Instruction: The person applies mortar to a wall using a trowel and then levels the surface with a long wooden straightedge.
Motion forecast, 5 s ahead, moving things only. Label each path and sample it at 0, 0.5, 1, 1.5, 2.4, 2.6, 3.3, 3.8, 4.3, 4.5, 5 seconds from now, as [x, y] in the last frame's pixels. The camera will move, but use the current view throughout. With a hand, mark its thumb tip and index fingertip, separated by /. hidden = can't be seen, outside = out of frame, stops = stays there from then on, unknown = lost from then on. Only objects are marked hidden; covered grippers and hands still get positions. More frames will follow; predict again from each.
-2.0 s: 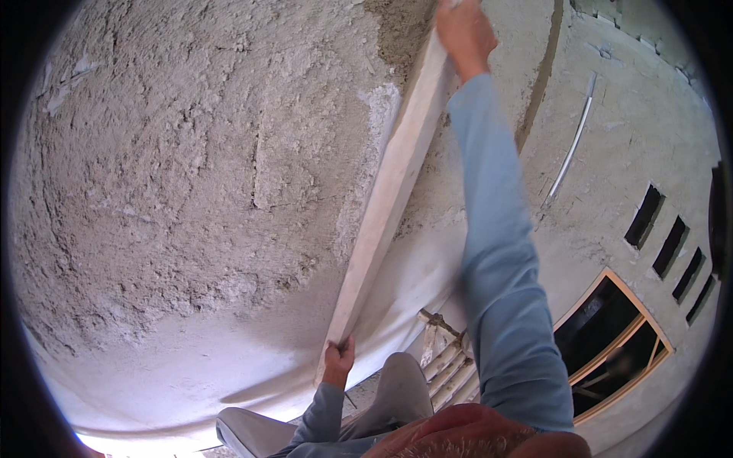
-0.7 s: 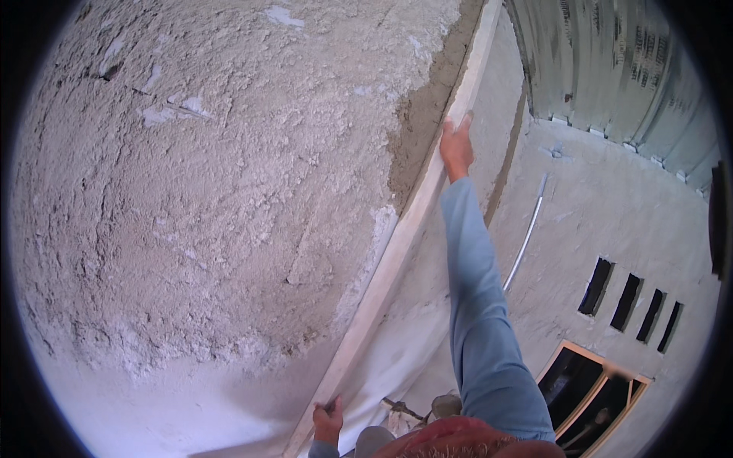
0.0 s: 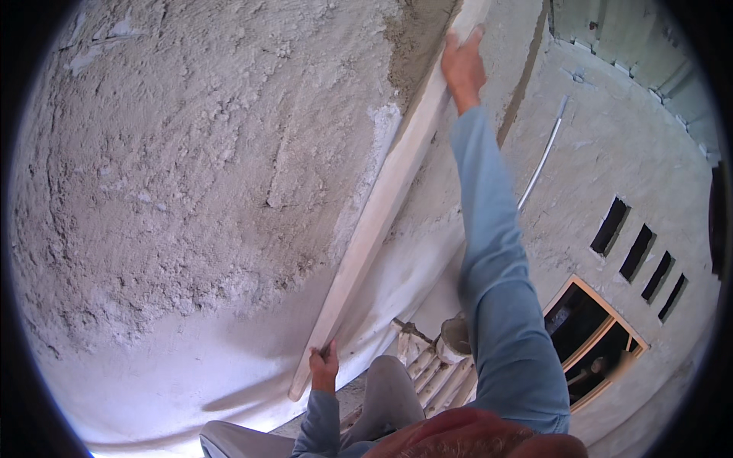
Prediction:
long wooden straightedge: [411, 145] [421, 157] [418, 164] [428, 154] [401, 151] [405, 144] [409, 144] [419, 147] [421, 150] [396, 148] [392, 149]
left hand: [312, 346]/[322, 337] [335, 345]/[334, 343] [318, 353]/[324, 346] [349, 332]/[339, 332] [343, 340]/[334, 345] [348, 331]/[341, 334] [341, 334]/[337, 335] [340, 332]/[335, 331] [346, 334]/[340, 337] [322, 346]/[315, 348] [321, 348]/[319, 353]
right hand: [453, 34]/[483, 32] [459, 57]/[486, 53] [457, 75]/[484, 66] [473, 22]/[500, 17] [447, 25]/[476, 15] [462, 8]/[489, 2] [454, 24]/[481, 17] [468, 22]/[494, 16] [471, 21]/[495, 17] [433, 46]/[463, 34] [427, 45]/[459, 35]

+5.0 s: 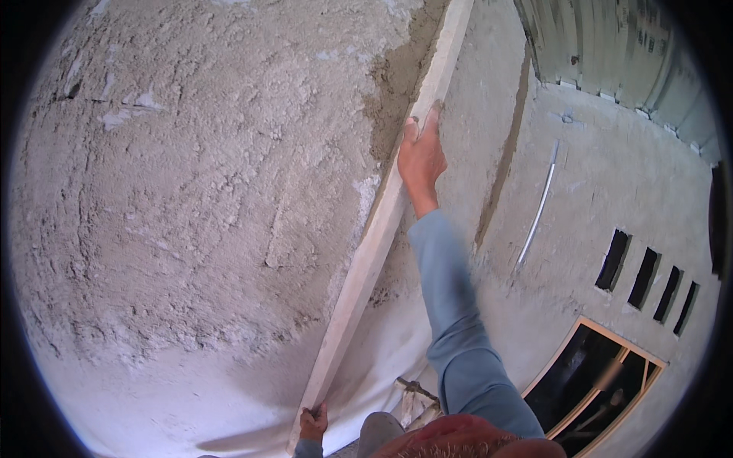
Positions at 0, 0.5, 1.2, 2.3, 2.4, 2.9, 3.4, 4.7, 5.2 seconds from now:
long wooden straightedge: [386, 218] [399, 219] [383, 237] [388, 252] [375, 247] [400, 232] [409, 208] stops
left hand: [321, 402]/[319, 407] [334, 402]/[325, 404] [316, 415]/[313, 411] [340, 404]/[330, 407] [315, 392]/[328, 399] [198, 243]/[182, 206] [195, 247]/[177, 211] [197, 256]/[191, 223] [200, 257]/[197, 228]
right hand: [411, 120]/[440, 106] [424, 127]/[449, 115] [407, 145]/[437, 129] [404, 180]/[438, 169] [390, 177]/[426, 168] [394, 211]/[427, 202] [435, 117]/[459, 115] [433, 116]/[460, 114] [425, 136]/[451, 132]

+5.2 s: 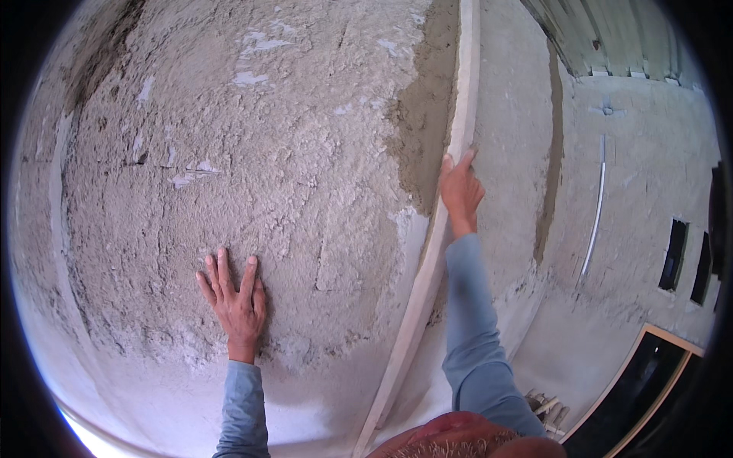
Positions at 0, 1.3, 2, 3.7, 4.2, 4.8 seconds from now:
long wooden straightedge: [439, 232] [443, 228] [438, 234] hidden hidden [431, 301]
right hand: [448, 159]/[474, 150] [454, 130]/[481, 118] [448, 122]/[474, 114] unknown

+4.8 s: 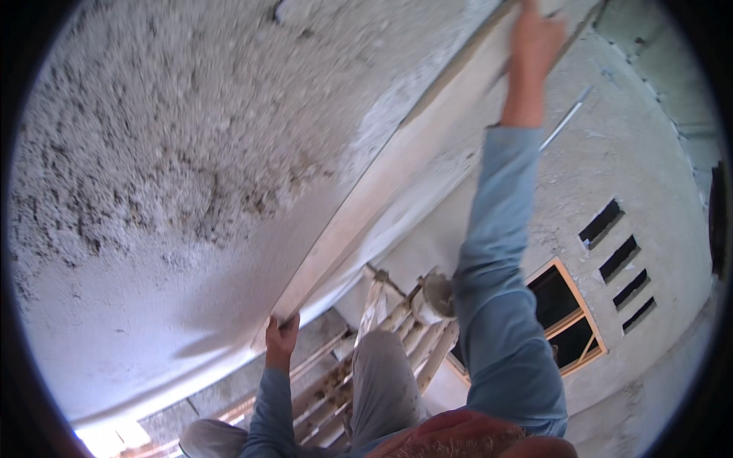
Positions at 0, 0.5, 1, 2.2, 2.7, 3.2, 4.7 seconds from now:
long wooden straightedge: [419, 135] [459, 100] [397, 119] [451, 96] [442, 75] [465, 78] [458, 69]
left hand: [272, 313]/[283, 305] [277, 303]/[286, 297] [264, 316]/[264, 313] [277, 299]/[285, 293] [284, 298]/[289, 290] [283, 293]/[294, 287] [277, 292]/[289, 283]
right hand: [533, 3]/[555, 22] outside/[565, 16] [470, 26]/[508, 44] outside/[550, 7] outside outside outside

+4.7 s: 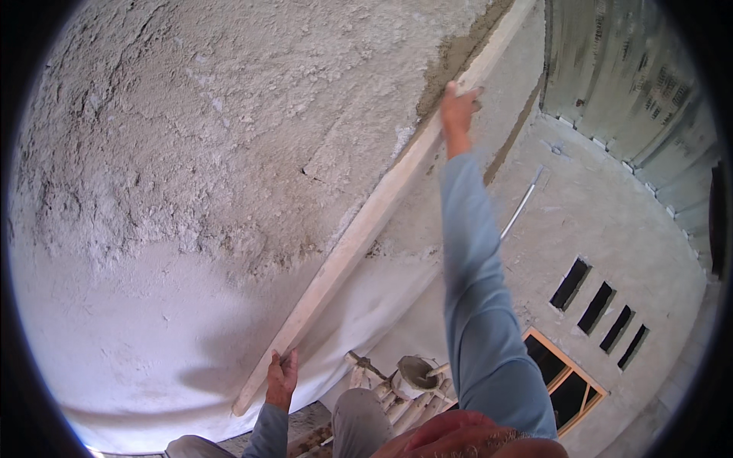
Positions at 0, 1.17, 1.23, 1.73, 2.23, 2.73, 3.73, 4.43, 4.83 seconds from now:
long wooden straightedge: [396, 183] [391, 185] [397, 188] [397, 187] [389, 188] [392, 184] [373, 207] [381, 208] [373, 221]
left hand: [271, 352]/[280, 346] [269, 359]/[277, 355] [274, 357]/[282, 353] [271, 356]/[279, 353] [268, 359]/[276, 353] [267, 357]/[274, 354] [257, 367]/[264, 360] [268, 355]/[278, 347] [261, 366]/[269, 359]
right hand: [449, 86]/[480, 91] [435, 109]/[466, 105] [445, 101]/[475, 98] [448, 99]/[477, 97] [440, 97]/[473, 95] [435, 97]/[469, 94] [420, 121]/[456, 117] [435, 109]/[469, 105] [420, 131]/[457, 125]

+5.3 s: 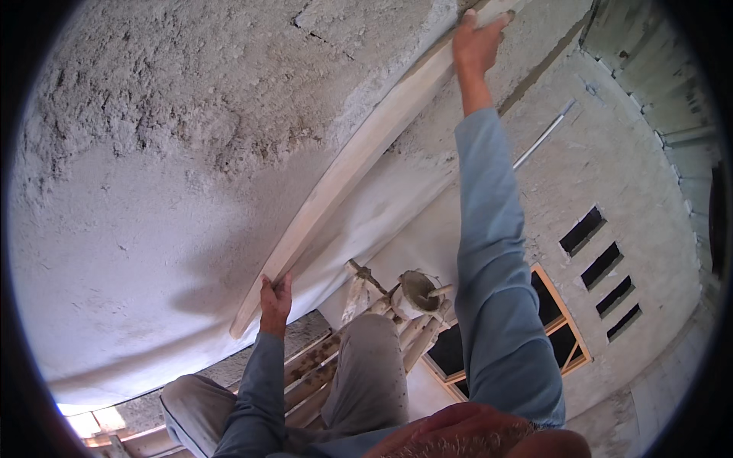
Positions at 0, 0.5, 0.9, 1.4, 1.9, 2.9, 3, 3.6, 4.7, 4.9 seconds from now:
long wooden straightedge: [401, 106] [424, 108] [398, 120] [376, 122] [410, 60] [450, 13] [465, 23] [435, 32] [446, 42] [453, 27]
left hand: [261, 276]/[271, 267] [285, 261]/[297, 256] [264, 281]/[273, 275] [252, 300]/[262, 303] [228, 169]/[225, 156] [415, 81]/[466, 63] [433, 59]/[486, 50] [483, 21]/[524, 9] [475, 19]/outside [481, 1]/outside
right hand: [466, 13]/[509, 19] [513, 6]/[543, 11] [480, 15]/[515, 18] [420, 41]/[475, 43] [332, 153]/[360, 146] [326, 161]/[361, 136] [354, 141]/[394, 116] [291, 199]/[320, 185] [351, 135]/[379, 126] [330, 157]/[366, 138]

